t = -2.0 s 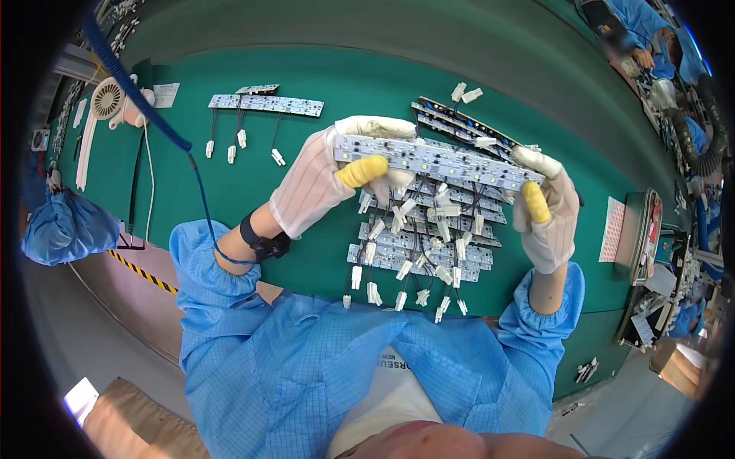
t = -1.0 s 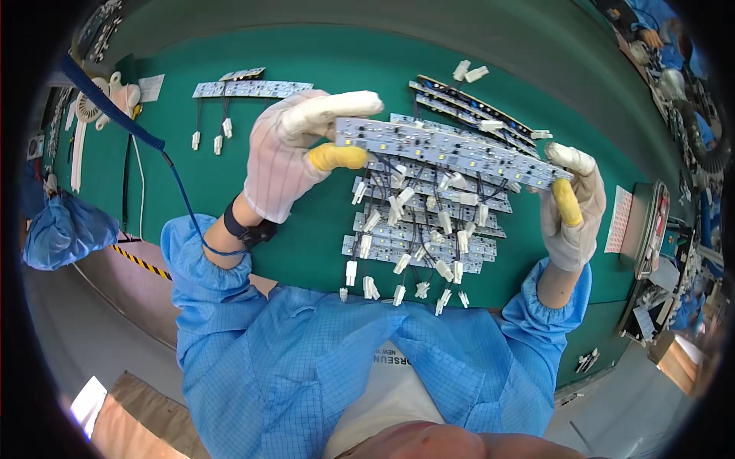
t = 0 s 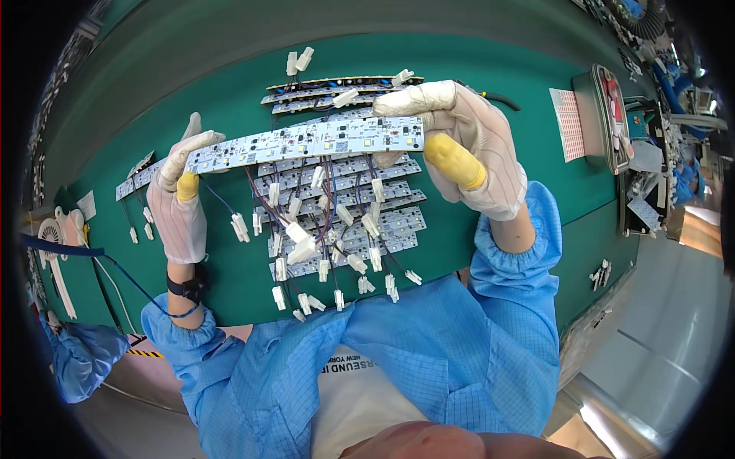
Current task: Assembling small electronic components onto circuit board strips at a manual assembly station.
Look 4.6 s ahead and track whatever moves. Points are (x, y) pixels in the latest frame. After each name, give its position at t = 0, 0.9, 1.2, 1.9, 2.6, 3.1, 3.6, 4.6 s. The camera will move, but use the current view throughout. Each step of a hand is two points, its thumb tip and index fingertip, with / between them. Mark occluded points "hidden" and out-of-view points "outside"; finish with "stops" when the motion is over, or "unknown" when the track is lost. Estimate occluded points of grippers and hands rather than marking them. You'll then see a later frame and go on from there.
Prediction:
white LED circuit strip with wired connectors: (301, 142) (288, 135) (289, 131) (299, 144) (291, 125) (294, 126) (296, 130) (151, 146)
white LED circuit strip with wired connectors: (339, 83) (339, 83) (339, 83) (339, 83) (339, 83) (339, 83) (339, 83) (300, 137)
left hand: (193, 172)/(212, 133) (222, 183)/(214, 136) (207, 175)/(202, 129) (202, 154)/(207, 124) (194, 185)/(209, 138) (189, 160)/(200, 137) (205, 152)/(204, 126) (186, 174)/(237, 134)
right hand: (435, 146)/(390, 99) (419, 124)/(404, 76) (411, 114)/(398, 78) (409, 166)/(379, 111) (412, 99)/(392, 79) (416, 125)/(394, 104) (406, 130)/(391, 74) (384, 129)/(390, 84)

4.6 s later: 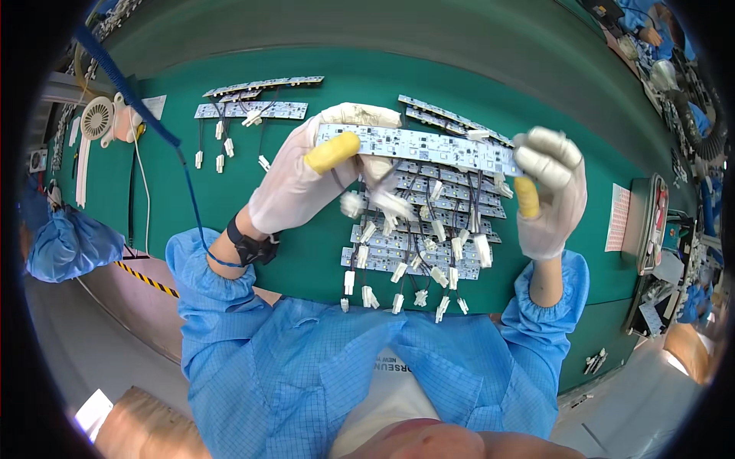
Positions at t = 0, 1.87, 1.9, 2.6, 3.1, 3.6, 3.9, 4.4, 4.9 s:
white LED circuit strip with wired connectors: (420, 147) (440, 149) (440, 149) (438, 145) (431, 147) (430, 148) (425, 142) (434, 138) (426, 135)
left hand: (344, 132)/(392, 121) (339, 141)/(343, 98) (343, 146)/(346, 101) (367, 172)/(365, 112) (351, 164)/(347, 104) (334, 114)/(343, 88) (327, 112)/(326, 84) (331, 142)/(351, 116) (319, 100)/(346, 102)
right hand: (508, 176)/(528, 144) (546, 187)/(522, 157) (545, 187)/(519, 158) (530, 171)/(522, 144) (542, 169)/(520, 143) (533, 199)/(508, 149) (527, 191)/(508, 148) (550, 156)/(517, 146) (515, 187)/(520, 150)

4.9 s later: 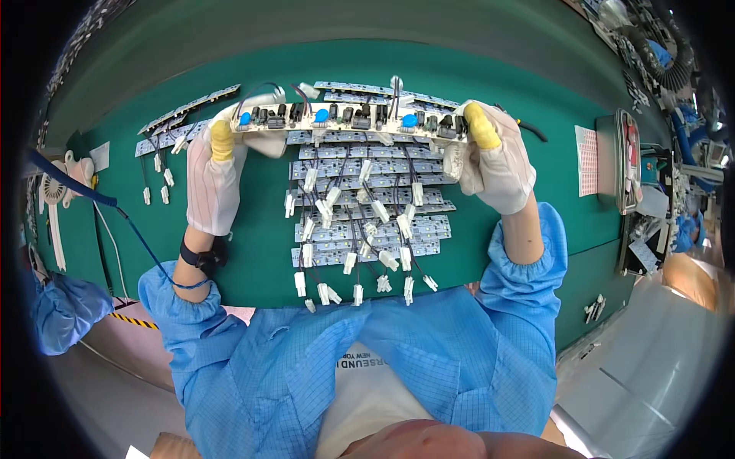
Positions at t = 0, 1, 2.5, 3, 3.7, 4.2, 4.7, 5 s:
white LED circuit strip with wired connectors: (349, 118) (191, 94) stops
white LED circuit strip with wired connectors: (381, 91) (381, 91) (376, 131) (375, 133) (353, 130) (360, 130) (359, 117) (363, 121)
left hand: (229, 113)/(265, 105) (106, 113)/(102, 84) (286, 183)/(276, 124) (277, 183)/(271, 120) (248, 145)/(248, 99) (272, 169)/(262, 116) (264, 146)/(261, 99) (272, 168)/(269, 109)
right hand: (463, 151)/(458, 110) (463, 110)/(462, 96) (480, 113)/(467, 98) (489, 121)/(475, 101) (482, 149)/(455, 112) (478, 118)/(463, 98) (473, 116)/(458, 98) (483, 125)/(461, 99)

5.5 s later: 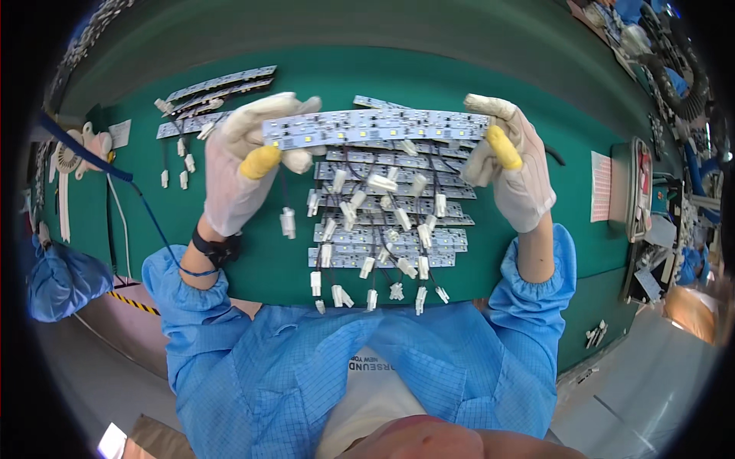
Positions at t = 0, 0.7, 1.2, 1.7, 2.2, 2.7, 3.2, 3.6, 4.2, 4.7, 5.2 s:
white LED circuit strip with wired connectors: (377, 126) (379, 125) (269, 55) (231, 70) stops
white LED circuit strip with wired connectors: (396, 107) (396, 107) (396, 107) (396, 107) (386, 134) (396, 139) (391, 131) (398, 131) (388, 129) (384, 124) (382, 134)
left hand: (273, 149)/(297, 97) (263, 105)/(298, 110) (176, 58)/(190, 43) (322, 128)/(328, 91) (318, 145)/(343, 120) (309, 167)/(316, 110) (293, 148)/(299, 100) (291, 125)/(291, 89) (297, 144)/(294, 93) (297, 124)/(292, 87) (297, 174)/(303, 115)
right hand: (494, 125)/(475, 109) (470, 174)/(475, 135) (499, 160)/(480, 111) (485, 132)/(474, 118) (460, 152)/(473, 103) (503, 131)/(488, 120) (511, 137)/(491, 115) (510, 155)/(489, 118) (512, 140)/(494, 115) (502, 151)/(485, 122) (509, 134)/(483, 114)

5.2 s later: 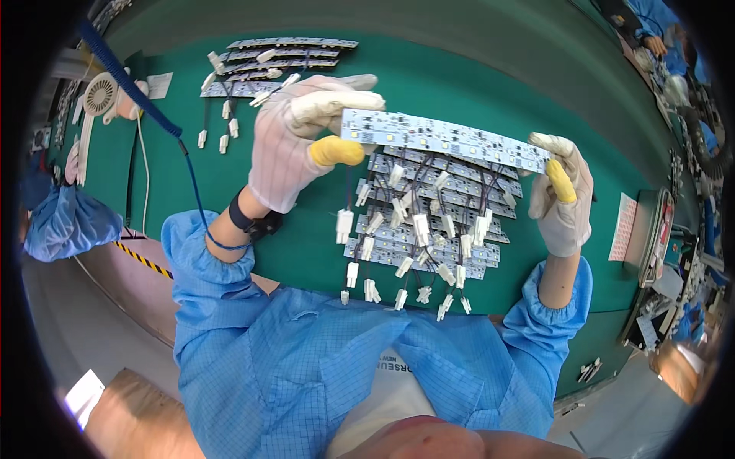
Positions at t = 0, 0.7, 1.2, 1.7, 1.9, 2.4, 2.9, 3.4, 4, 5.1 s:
white LED circuit strip with wired connectors: (283, 53) (283, 53) (283, 53) (283, 53) (283, 53) (283, 53) (283, 53) (261, 77) hidden hidden
white LED circuit strip with wired connectors: (284, 52) (284, 52) (284, 52) (284, 52) (284, 52) (284, 52) (284, 52) (264, 72) hidden hidden
white LED circuit strip with wired connectors: (293, 42) (293, 42) (293, 42) (293, 42) (293, 42) (293, 42) (293, 42) (267, 66) hidden hidden
white LED circuit strip with wired connectors: (448, 138) (447, 134) (448, 132) (452, 130) (450, 129) (451, 124) (294, 20) (272, 58) hidden hidden
white LED circuit strip with wired connectors: (455, 145) (455, 145) (455, 145) (455, 145) (455, 145) (455, 145) (455, 145) (455, 145) (455, 145) (437, 147)
white LED circuit strip with wired connectors: (253, 88) (253, 88) (253, 88) (253, 88) (253, 88) (253, 88) (253, 88) (254, 119) outside outside
left hand: (364, 161)/(373, 102) (353, 95)/(353, 71) (352, 108)/(376, 102) (340, 96)/(357, 82) (333, 93)/(349, 75) (351, 84)/(375, 84) (238, 4)/outside (241, 147)/(241, 67) outside (387, 151)/(394, 108)
right hand: (563, 163)/(537, 138) (546, 182)/(527, 142) (551, 156)/(534, 147) (550, 161)/(532, 158) (543, 163)/(526, 159) (525, 178)/(527, 151) (550, 161)/(530, 129) (542, 159)/(522, 135) (544, 162)/(524, 143) (513, 161)/(517, 136)

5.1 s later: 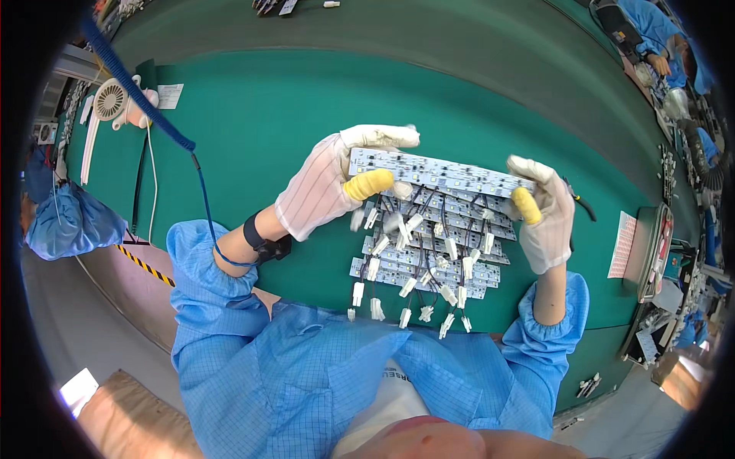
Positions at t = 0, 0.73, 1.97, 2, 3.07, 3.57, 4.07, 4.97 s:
white LED circuit strip with wired connectors: (443, 173) (456, 174) (458, 176) (458, 174) (444, 160) (444, 163) (445, 168) (445, 155)
left hand: (397, 177)/(403, 134) (381, 193)/(388, 136) (348, 158)/(347, 97) (348, 153)/(344, 93) (371, 156)/(374, 114) (361, 173)/(371, 116) (351, 121)/(358, 99) (350, 121)/(366, 111)
right hand: (516, 186)/(520, 161) (552, 187)/(542, 167) (544, 209)/(535, 174) (542, 210)/(534, 172) (545, 200)/(532, 166) (552, 199)/(532, 166) (544, 223)/(519, 173) (516, 212)/(523, 176)

